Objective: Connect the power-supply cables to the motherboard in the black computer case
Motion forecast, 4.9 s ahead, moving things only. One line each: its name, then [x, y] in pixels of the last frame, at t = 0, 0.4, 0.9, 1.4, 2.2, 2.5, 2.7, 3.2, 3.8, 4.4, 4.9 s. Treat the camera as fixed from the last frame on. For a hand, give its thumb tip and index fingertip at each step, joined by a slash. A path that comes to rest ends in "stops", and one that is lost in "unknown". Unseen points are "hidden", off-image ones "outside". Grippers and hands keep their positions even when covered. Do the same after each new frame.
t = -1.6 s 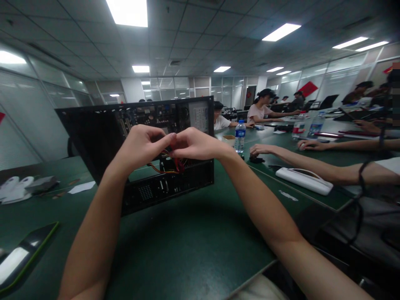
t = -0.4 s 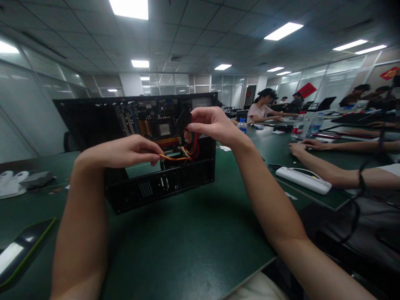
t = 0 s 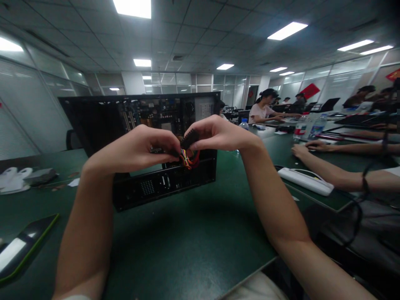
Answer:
black power connector with multicolored wire bundle: [189, 150] [187, 149] [186, 148] [187, 150] [190, 152] [191, 151] [191, 152] [191, 152] [191, 151] [187, 149] [183, 144]
left hand: [178, 162]/[181, 156] [181, 157]/[180, 144] [180, 154]/[182, 138] [181, 153]/[180, 137] [186, 155]/[185, 130] [186, 153]/[186, 129] [187, 153]/[186, 129] [190, 155]/[182, 140] [185, 152]/[180, 132] [183, 143]/[174, 129] [181, 140]/[178, 149]
right hand: [192, 152]/[184, 147] [187, 152]/[183, 147] [184, 151]/[181, 146] [180, 152]/[174, 143] [181, 136]/[167, 133] [181, 134]/[169, 135] [182, 133]/[169, 135] [182, 131]/[170, 130] [180, 144]/[173, 137] [176, 141]/[172, 131] [172, 129]/[176, 123]

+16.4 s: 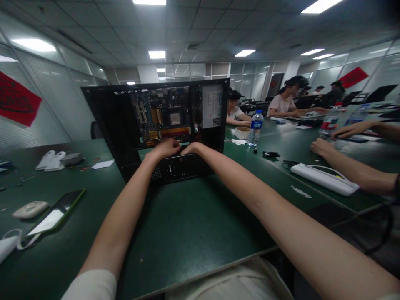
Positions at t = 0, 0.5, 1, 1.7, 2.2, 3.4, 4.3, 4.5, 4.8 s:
black power connector with multicolored wire bundle: [181, 150] [179, 135] [185, 138] [190, 152] [191, 145] [196, 141] [196, 141] [194, 140] [193, 139]
left hand: [181, 148]/[179, 153] [178, 135]/[177, 127] [162, 147]/[163, 147] [180, 161]/[184, 159] [186, 154]/[182, 152] [191, 146]/[201, 126] [192, 146]/[200, 128] [190, 144]/[196, 125] [186, 142]/[194, 123]

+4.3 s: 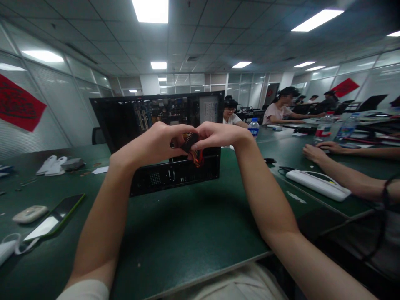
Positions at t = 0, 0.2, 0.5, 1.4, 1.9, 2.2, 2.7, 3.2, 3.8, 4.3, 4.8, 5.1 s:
left hand: [190, 152]/[197, 135] [188, 150]/[194, 133] [185, 148]/[192, 131] [188, 152]/[191, 134] [186, 152]/[191, 132] [185, 150]/[189, 133] [179, 145]/[184, 127] [180, 147]/[185, 131] [180, 150]/[184, 132] stops
right hand: [192, 153]/[188, 154] [189, 153]/[185, 151] [186, 153]/[182, 150] [189, 156]/[184, 156] [191, 155]/[183, 152] [190, 152]/[178, 144] [180, 144]/[169, 127] [183, 145]/[168, 129] [183, 149]/[168, 134] [182, 149]/[167, 134] unknown

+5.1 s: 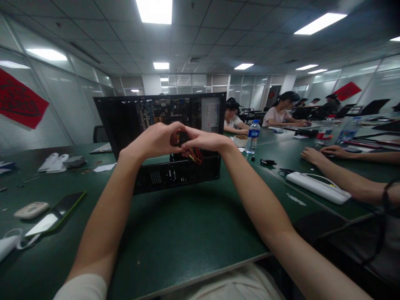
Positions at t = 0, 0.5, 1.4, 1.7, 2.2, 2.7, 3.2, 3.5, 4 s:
right hand: [183, 150]/[170, 134] [182, 150]/[172, 135] [179, 147]/[173, 133] [179, 148]/[172, 134] [179, 149]/[171, 138] [178, 147]/[171, 135] [186, 139]/[177, 124] [186, 142]/[174, 124] [184, 140]/[174, 126]

